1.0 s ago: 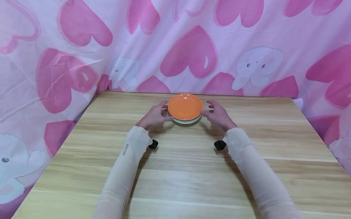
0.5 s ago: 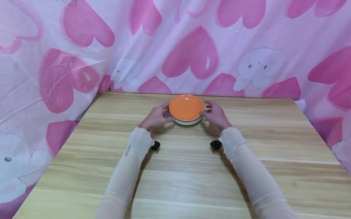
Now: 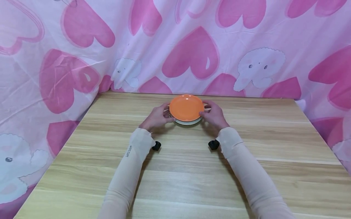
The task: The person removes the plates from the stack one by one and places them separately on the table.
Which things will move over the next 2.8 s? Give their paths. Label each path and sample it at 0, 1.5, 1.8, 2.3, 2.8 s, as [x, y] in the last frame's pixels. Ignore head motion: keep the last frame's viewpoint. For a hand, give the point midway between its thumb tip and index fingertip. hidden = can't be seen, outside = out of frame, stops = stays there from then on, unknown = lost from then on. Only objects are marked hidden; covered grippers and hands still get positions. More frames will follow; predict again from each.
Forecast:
orange plate: [187, 108] [188, 108] [190, 107] [191, 107] [195, 104]
right hand: [202, 107] [204, 107] [205, 107] [207, 106] [211, 103]

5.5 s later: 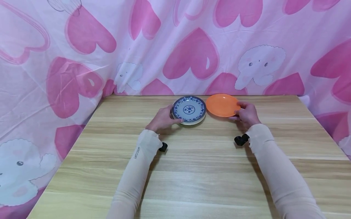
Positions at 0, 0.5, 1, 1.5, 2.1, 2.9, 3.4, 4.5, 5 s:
blue patterned plate: [189, 109] [189, 109] [189, 109] [189, 109] [189, 109] [190, 109] [193, 109] [195, 109] [197, 106]
right hand: [239, 107] [237, 107] [235, 109] [235, 109] [232, 100] [206, 105] [204, 106] [207, 107] [210, 105]

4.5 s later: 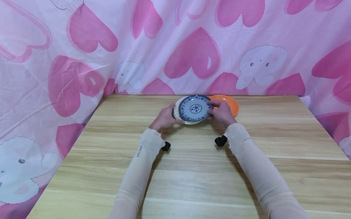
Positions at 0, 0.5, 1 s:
blue patterned plate: [196, 108] [198, 106] [203, 105]
right hand: [208, 106] [212, 104] [217, 105]

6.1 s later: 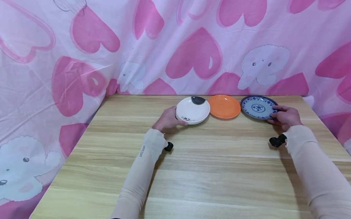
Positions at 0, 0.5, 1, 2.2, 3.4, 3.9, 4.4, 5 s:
right hand: [276, 110] [275, 110] [276, 111] [268, 100] [207, 107] [206, 109] [207, 108] [210, 107]

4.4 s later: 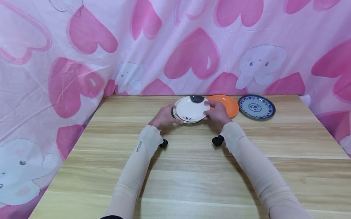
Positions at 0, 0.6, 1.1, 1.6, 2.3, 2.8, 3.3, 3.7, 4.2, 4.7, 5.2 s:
white plate with black patch: [192, 108] [194, 108] [198, 114] [202, 121] [202, 134] [199, 141] [195, 142] [193, 143] stops
right hand: [205, 108] [208, 107] [211, 112] [215, 117] [212, 126] [209, 132] [205, 135] [202, 136] [202, 137] [201, 137] [200, 133]

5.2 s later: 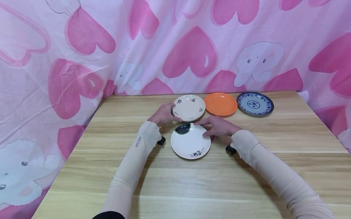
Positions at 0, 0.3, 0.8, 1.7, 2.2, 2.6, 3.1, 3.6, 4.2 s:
cream floral plate: [189, 108] [189, 108] [189, 108] [189, 108] [189, 108] [190, 108] [191, 108] [192, 106] [197, 105]
right hand: [200, 131] [201, 129] [205, 110] [202, 108] [202, 109] [204, 108] [206, 107] [207, 105] [213, 104]

